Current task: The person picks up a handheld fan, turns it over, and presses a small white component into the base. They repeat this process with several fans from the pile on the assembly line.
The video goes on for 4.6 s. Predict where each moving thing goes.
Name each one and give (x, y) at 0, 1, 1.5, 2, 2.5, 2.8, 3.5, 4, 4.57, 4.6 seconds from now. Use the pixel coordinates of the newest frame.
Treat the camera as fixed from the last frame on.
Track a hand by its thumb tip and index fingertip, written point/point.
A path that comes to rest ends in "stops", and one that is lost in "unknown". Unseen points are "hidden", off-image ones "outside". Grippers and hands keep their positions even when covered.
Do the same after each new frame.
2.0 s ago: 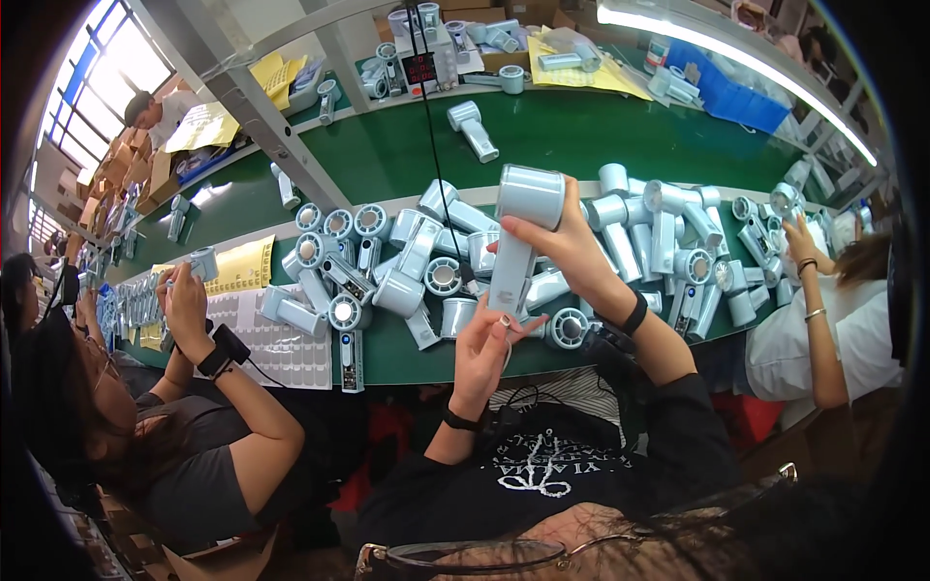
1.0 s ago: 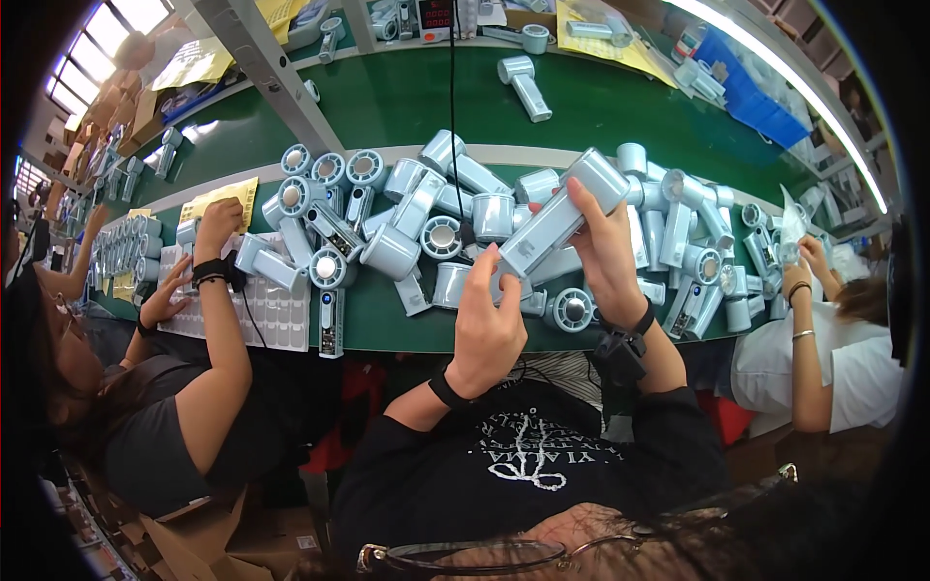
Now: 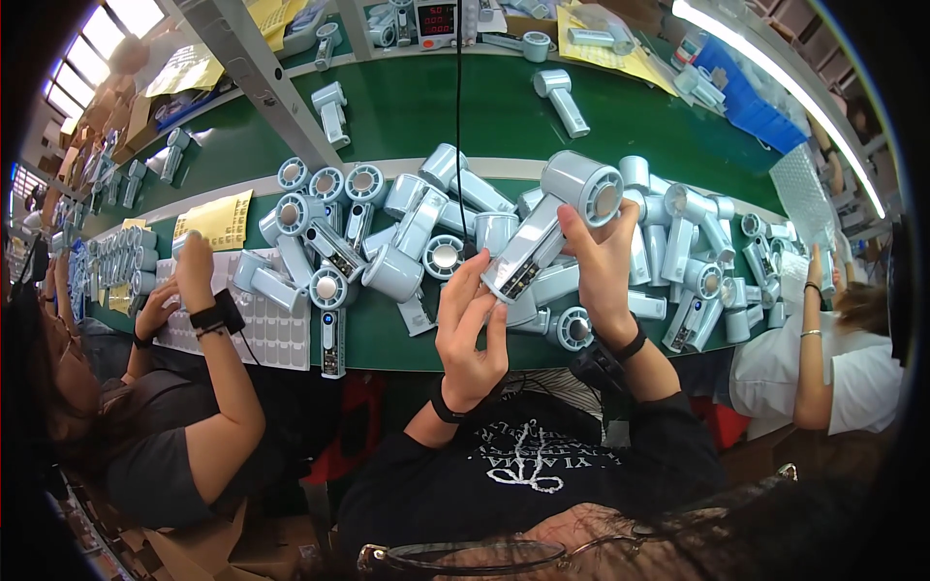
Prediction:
light blue handheld fan: (552, 225) (422, 222) (512, 256) (720, 323) (808, 359) (701, 152) (712, 138) stops
light blue handheld fan: (561, 102) (534, 141) (532, 170) stops
light blue handheld fan: (331, 113) (331, 113) (331, 113) (331, 113) (331, 113) (331, 113) (460, 109) (539, 84) (601, 242) (603, 243)
white charging cable: hidden (457, 350) (462, 363) (476, 340) (465, 310) (477, 308) (470, 315) (475, 319) hidden hidden
left hand: (499, 304)/(500, 299) (391, 310)/(408, 303) (434, 329)/(454, 330) (466, 346)/(481, 347) (457, 313)/(457, 314) (469, 317)/(471, 318) (462, 317)/(464, 317) (476, 320)/(480, 319) (555, 307)/(553, 304) (554, 307)/(552, 304)
right hand: (566, 206)/(591, 196) (570, 161)/(562, 132) (563, 277)/(530, 155) (742, 340)/(749, 299) (798, 349)/(841, 293) (722, 159)/(731, 119) (458, 127)/(477, 110) (533, 105)/(528, 101) (602, 242)/(582, 226) (603, 243)/(585, 226)

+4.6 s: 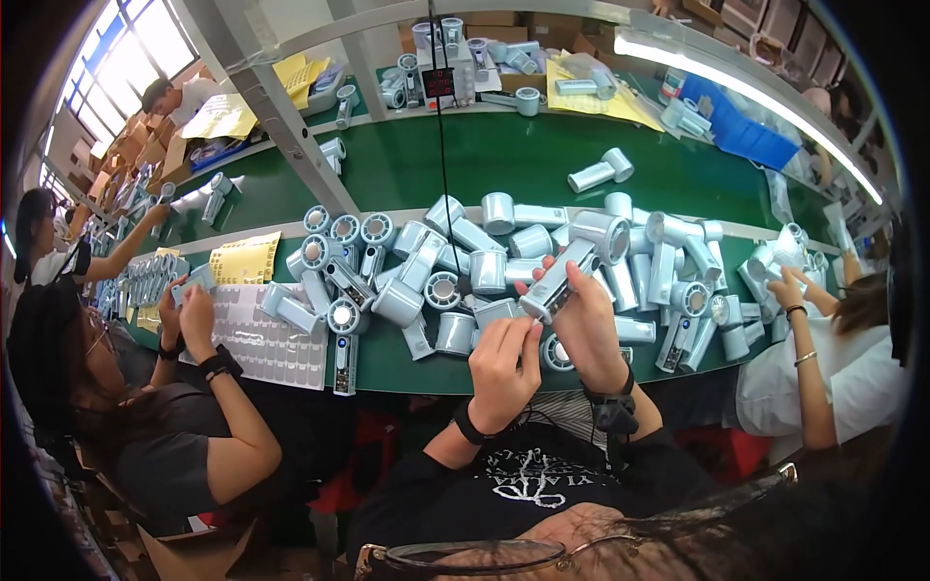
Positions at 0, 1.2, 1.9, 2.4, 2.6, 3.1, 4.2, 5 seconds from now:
light blue handheld fan: (573, 267) (573, 318) (764, 336) (603, 224) (556, 157) (615, 149) stops
light blue handheld fan: (333, 154) (333, 154) (333, 154) (333, 154) (333, 154) (333, 154) (569, 247) (589, 274)
white charging cable: hidden hidden (460, 356) (463, 352) (472, 336) (465, 348) hidden hidden
left hand: (532, 325)/(530, 323) (506, 364)/(511, 375) (420, 352)/(431, 358) (435, 344)/(444, 351) (462, 345)/(465, 358) (444, 345)/(448, 359) (549, 323)/(546, 318) (531, 332)/(528, 330)
right hand: (572, 267)/(557, 255) (594, 355)/(600, 264) (788, 332)/(771, 250) (682, 242)/(710, 190) (592, 150)/(625, 128) (469, 156)/(492, 140) (571, 257)/(550, 258) (546, 305)/(582, 265)

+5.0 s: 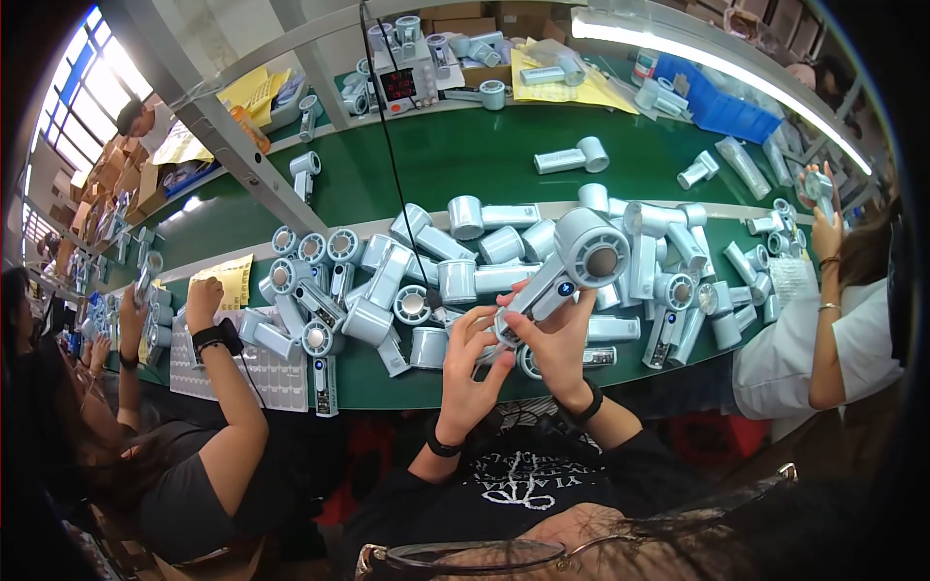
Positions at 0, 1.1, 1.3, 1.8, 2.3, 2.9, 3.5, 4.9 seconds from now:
light blue handheld fan: (559, 279) (527, 365) (747, 353) (575, 211) (619, 158) stops
light blue handheld fan: (304, 173) (304, 173) (304, 173) (304, 173) (304, 173) (361, 155) (349, 225) (505, 341)
white charging cable: hidden (461, 376) (438, 374) (439, 371) (433, 379) (434, 375) (430, 351) (446, 399)
left hand: (504, 343)/(501, 340) (430, 371)/(445, 373) (401, 364)/(415, 372) (414, 354)/(423, 363) (406, 363)/(416, 368) (398, 349)/(413, 357) (427, 345)/(430, 339) (430, 358)/(451, 359)
right hand: (516, 316)/(553, 268) (565, 393)/(621, 339) (730, 354)/(794, 265) (647, 220)/(699, 151) (512, 147)/(509, 114) (402, 180)/(386, 182) (495, 259)/(471, 204) (562, 361)/(525, 257)

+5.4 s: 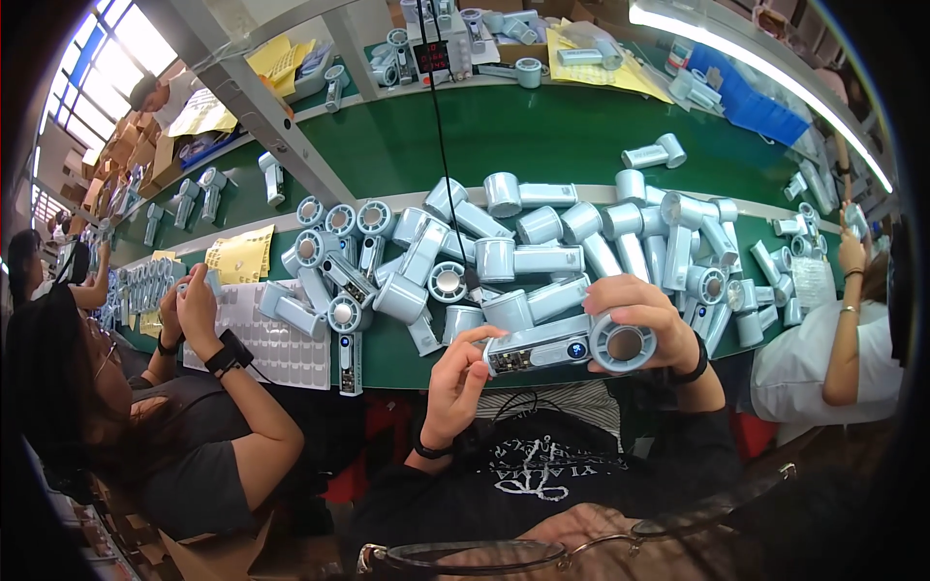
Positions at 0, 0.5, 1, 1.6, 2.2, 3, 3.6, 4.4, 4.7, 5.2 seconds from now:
light blue handheld fan: (527, 195) (527, 195) (527, 195) (527, 195) (527, 195) (527, 195) (609, 157) (604, 265) (603, 262) (576, 277)
light blue handheld fan: (570, 346) (576, 295) (562, 300) (793, 372) (670, 234) (644, 147) stops
white charging cable: (484, 381) (491, 379) (498, 376) (461, 368) (475, 347) (469, 355) (513, 342) hidden hidden hidden
left hand: (482, 362)/(488, 372) (503, 351)/(508, 353) (478, 352)/(491, 356) (417, 336)/(433, 349) (458, 338)/(461, 345) (448, 345)/(454, 350) (487, 345)/(491, 348) (556, 324)/(554, 317) (545, 333)/(544, 325) (531, 350)/(528, 345)
right hand: (594, 375)/(606, 316) (547, 333)/(548, 278) (564, 345)/(582, 255) (815, 338)/(813, 299) (731, 264)/(762, 160) (540, 168)/(531, 144) (583, 171)/(573, 154) (605, 256)/(591, 250) (589, 273)/(585, 251) (558, 323)/(583, 252)

